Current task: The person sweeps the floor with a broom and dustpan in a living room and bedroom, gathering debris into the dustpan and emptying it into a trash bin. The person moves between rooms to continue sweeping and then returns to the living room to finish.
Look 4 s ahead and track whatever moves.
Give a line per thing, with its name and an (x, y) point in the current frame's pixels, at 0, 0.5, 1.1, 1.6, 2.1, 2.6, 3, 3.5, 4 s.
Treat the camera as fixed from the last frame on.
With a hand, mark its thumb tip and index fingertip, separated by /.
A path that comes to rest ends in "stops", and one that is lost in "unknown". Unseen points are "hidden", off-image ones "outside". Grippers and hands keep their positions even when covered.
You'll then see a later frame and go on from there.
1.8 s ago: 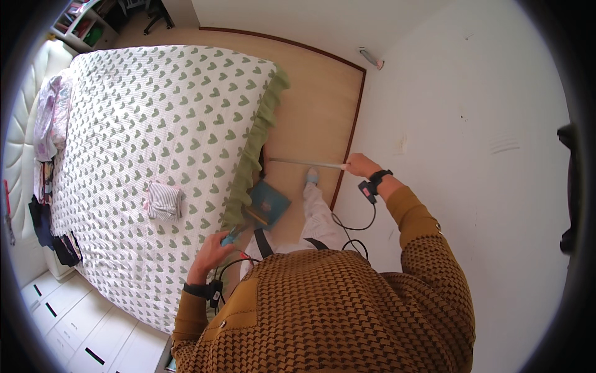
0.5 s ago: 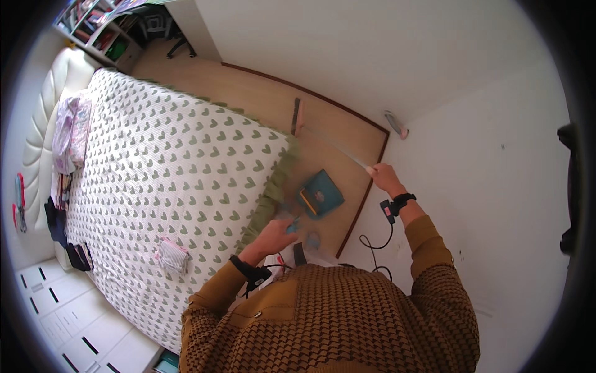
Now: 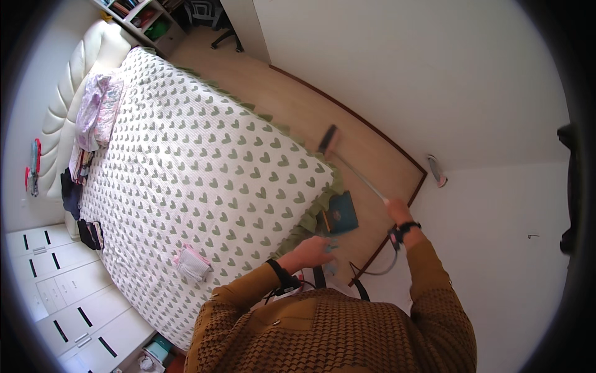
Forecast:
pink broom with long metal handle: (356, 173) (396, 196) (406, 206) (416, 207) (399, 215) (398, 245) (389, 224) (387, 252) (424, 227)
teal long-handled dustpan: (337, 215) (353, 208) (367, 206) (376, 211) (376, 213) (374, 217) (377, 228) (373, 241) (387, 232)
left hand: (330, 256)/(332, 245) (339, 243)/(336, 235) (334, 223)/(332, 219) (338, 231)/(337, 225) (345, 232)/(344, 230) (339, 229)/(339, 224) (339, 246)/(338, 240) (338, 260)/(334, 252) (352, 250)/(351, 242)
right hand: (385, 202)/(388, 205) (416, 236)/(417, 245) (410, 239)/(408, 251) (410, 233)/(406, 242) (400, 257)/(397, 264) (398, 286)/(395, 293) (393, 267)/(390, 270) (393, 296)/(393, 296) (413, 269)/(417, 261)

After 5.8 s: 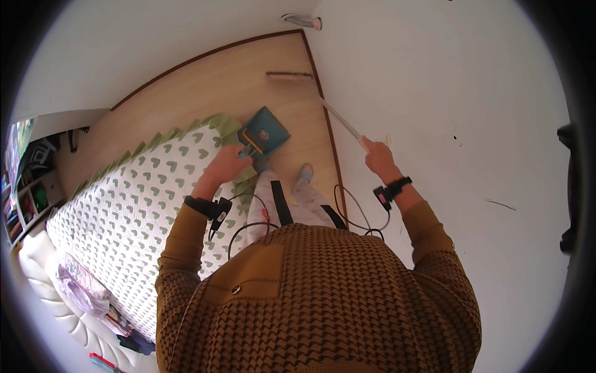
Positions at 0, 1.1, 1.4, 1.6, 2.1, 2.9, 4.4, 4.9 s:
pink broom with long metal handle: (329, 107) (317, 155) (329, 145) (331, 112) (314, 139) (293, 150) (306, 263) (302, 280)
teal long-handled dustpan: (263, 132) (263, 138) (258, 142) (255, 148) (271, 170) (299, 282) (331, 344) (328, 348)
left hand: (249, 161)/(245, 160) (260, 160)/(253, 154) (256, 167)/(248, 164) (256, 172)/(248, 167) (272, 179)/(264, 174) (305, 298)/(304, 292) (353, 350)/(355, 349) (352, 360)/(350, 358)
right hand: (368, 150)/(361, 136) (352, 190)/(348, 179) (384, 191)/(381, 174) (374, 157)/(372, 147) (372, 144)/(381, 145) (321, 154)/(322, 146) (324, 258)/(324, 254) (320, 276)/(322, 273)

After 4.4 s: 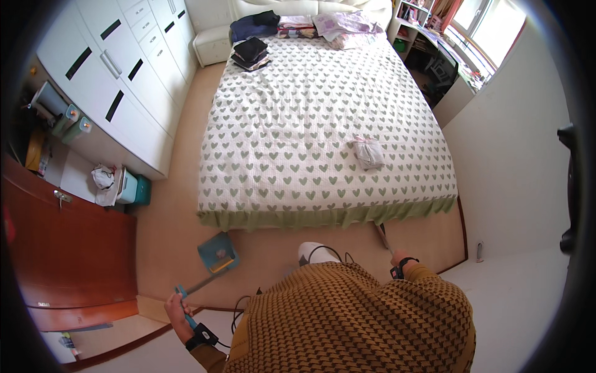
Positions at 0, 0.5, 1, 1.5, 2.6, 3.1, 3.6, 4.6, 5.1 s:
pink broom with long metal handle: (386, 242) (353, 238) (302, 244) (231, 259) (164, 256) (160, 255) (156, 239) (156, 174) (167, 126)
teal long-handled dustpan: (218, 255) (197, 251) (171, 231) (160, 223) (154, 228) (154, 226) (155, 225) (158, 222) (159, 214)
left hand: (179, 294)/(180, 299) (130, 280)/(133, 276) (103, 247)/(107, 244) (95, 225)/(100, 222) (99, 213)/(105, 212) (99, 212)/(105, 211) (98, 214)/(105, 211) (98, 219)/(97, 221) (106, 197)/(105, 199)
right hand: (394, 259)/(397, 260) (355, 260)/(360, 262) (299, 266)/(303, 266) (228, 286)/(231, 288) (161, 294)/(164, 292) (158, 284)/(161, 284) (154, 272)/(157, 271) (161, 196)/(163, 205) (175, 136)/(178, 146)

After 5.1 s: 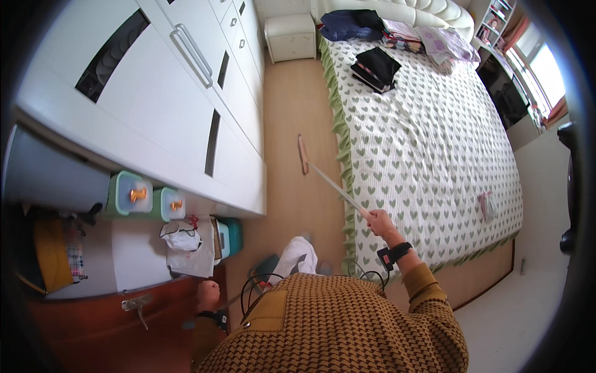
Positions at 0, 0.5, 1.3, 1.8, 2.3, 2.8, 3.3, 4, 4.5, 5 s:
pink broom with long metal handle: (335, 186) (313, 88) (307, 48) (309, 61) (293, 48) (300, 74) (309, 58) (321, 60) (318, 82) (298, 90)
left hand: (217, 285)/(215, 287) (251, 232)/(249, 238) (273, 152)/(275, 159) (287, 143)/(291, 149) (302, 151)/(309, 157) (312, 157)/(320, 164) (300, 157)/(306, 164) (287, 156)/(291, 162) (283, 202)/(282, 210) (288, 214)/(289, 221)
right hand: (363, 210)/(368, 223) (348, 133)/(350, 136) (320, 59)/(323, 62) (330, 66)/(332, 68) (308, 57)/(309, 58) (327, 75)/(325, 76) (337, 63)/(337, 63) (334, 70)/(335, 75) (337, 89)/(343, 94) (331, 81)/(341, 84)

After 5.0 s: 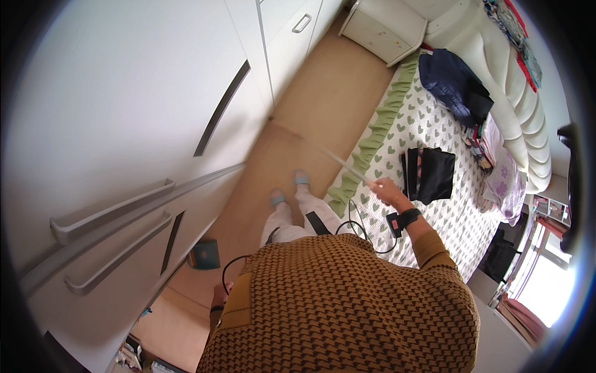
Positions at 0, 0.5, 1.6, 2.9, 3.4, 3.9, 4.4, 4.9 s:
pink broom with long metal handle: (325, 151) (340, 88) (273, 238) (302, 237) (248, 301) (272, 258) (252, 274) (236, 288)
left hand: (230, 282)/(228, 291) (233, 305)/(231, 315) (191, 302)/(185, 307) (190, 318)/(187, 323) (194, 324)/(192, 328) (179, 336)/(176, 332) (144, 324)/(132, 319) (146, 310)/(144, 304)
right hand: (368, 182)/(375, 191) (350, 112)/(352, 116) (307, 269)/(310, 265) (294, 265)/(295, 263) (268, 319)/(270, 323) (285, 282)/(291, 286) (269, 298)/(273, 298) (259, 319)/(263, 316)

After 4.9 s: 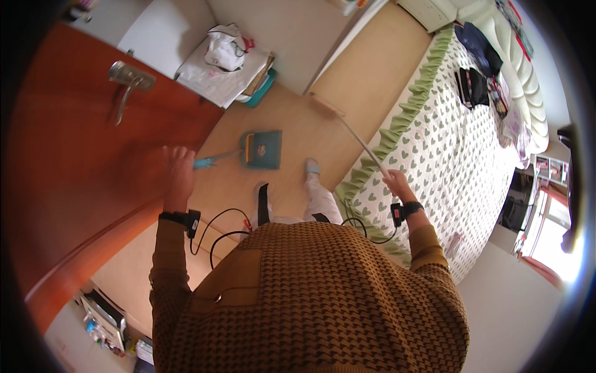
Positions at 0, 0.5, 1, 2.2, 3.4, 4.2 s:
pink broom with long metal handle: (356, 135) (325, 147) (293, 147) (262, 163) (331, 165) (375, 148)
teal long-handled dustpan: (260, 150) (245, 161) (214, 185) (218, 189) (252, 163) (260, 156)
left hand: (192, 169)/(194, 155) (180, 220)/(174, 220) (167, 248)/(162, 251) (170, 256)/(166, 261) (207, 191)/(197, 192) (222, 185)/(210, 185)
right hand: (384, 176)/(384, 177) (353, 178)/(357, 179) (329, 173)/(339, 186) (301, 184)/(308, 187) (352, 205)/(352, 199) (377, 190)/(378, 190)

